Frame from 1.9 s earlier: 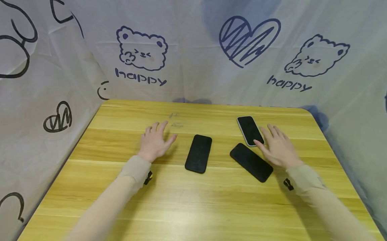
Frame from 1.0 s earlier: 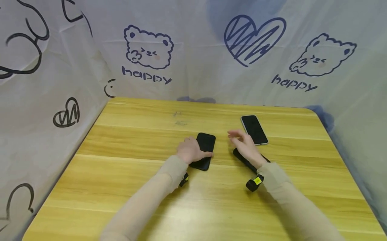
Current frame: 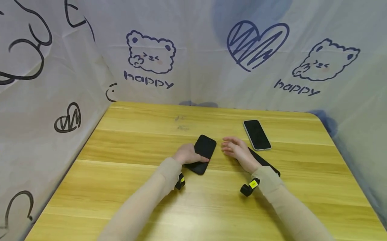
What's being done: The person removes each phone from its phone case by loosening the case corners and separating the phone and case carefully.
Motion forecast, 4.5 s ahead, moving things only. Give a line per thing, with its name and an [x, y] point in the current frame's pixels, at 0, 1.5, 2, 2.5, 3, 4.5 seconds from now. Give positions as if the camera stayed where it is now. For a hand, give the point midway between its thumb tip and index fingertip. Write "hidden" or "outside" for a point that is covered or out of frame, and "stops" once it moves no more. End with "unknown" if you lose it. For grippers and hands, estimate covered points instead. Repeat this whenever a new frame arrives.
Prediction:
black smartphone: [201, 154] [204, 147] [206, 144] [206, 146] stops
black phone case: [201, 154] [204, 147] [206, 144] [206, 146] stops
left hand: [201, 155] [200, 145] [201, 143] [202, 146] [203, 150] [202, 151]
right hand: [221, 140] [220, 132] [217, 131] [216, 131] [216, 133] [218, 134]

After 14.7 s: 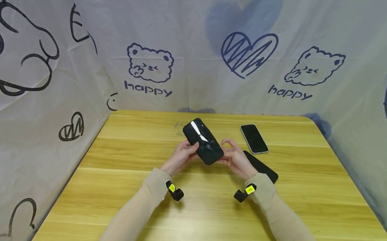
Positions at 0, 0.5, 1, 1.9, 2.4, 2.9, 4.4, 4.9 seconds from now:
black smartphone: [203, 141] [205, 140] [205, 139] [202, 136] [205, 137] [208, 138] [213, 135] [208, 134]
black phone case: [203, 141] [205, 140] [201, 140] [194, 137] [195, 138] [196, 138] [181, 156] [177, 162]
left hand: [200, 141] [201, 141] [201, 139] [198, 138] [200, 139] [201, 138] [177, 152] [171, 158]
right hand: [217, 146] [215, 145] [218, 144] [208, 147] [208, 144] [209, 143] [214, 138] [209, 135]

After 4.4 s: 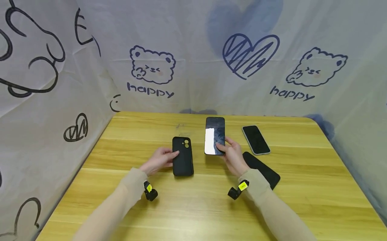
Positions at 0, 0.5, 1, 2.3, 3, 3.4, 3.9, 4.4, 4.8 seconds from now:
black smartphone: [215, 136] [210, 135] [206, 133] [194, 131] [193, 130] stops
black phone case: [183, 157] [179, 163] stops
left hand: [179, 152] [173, 159] [172, 160] [170, 162] stops
right hand: [215, 138] [211, 136] [207, 133] [197, 132] stops

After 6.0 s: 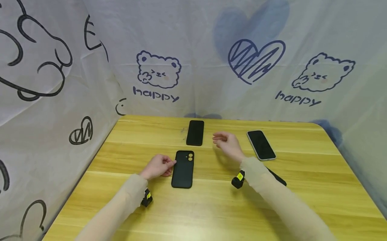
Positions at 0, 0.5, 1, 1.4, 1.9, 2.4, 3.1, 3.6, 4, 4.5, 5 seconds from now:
black smartphone in a black case: [273, 176] [273, 176] [273, 176] [273, 176] [266, 179] [266, 179] [262, 180] [252, 170] [244, 160] [236, 149] [226, 150]
left hand: [174, 162] [192, 157] [213, 164] [220, 170] [223, 172] [224, 172] [223, 172] [222, 171] [220, 163] [222, 154] [224, 156]
right hand: [213, 137] [233, 142] [249, 153] [251, 162] [250, 166] [250, 166] [247, 168] [241, 153] [236, 148] [231, 134] [223, 134]

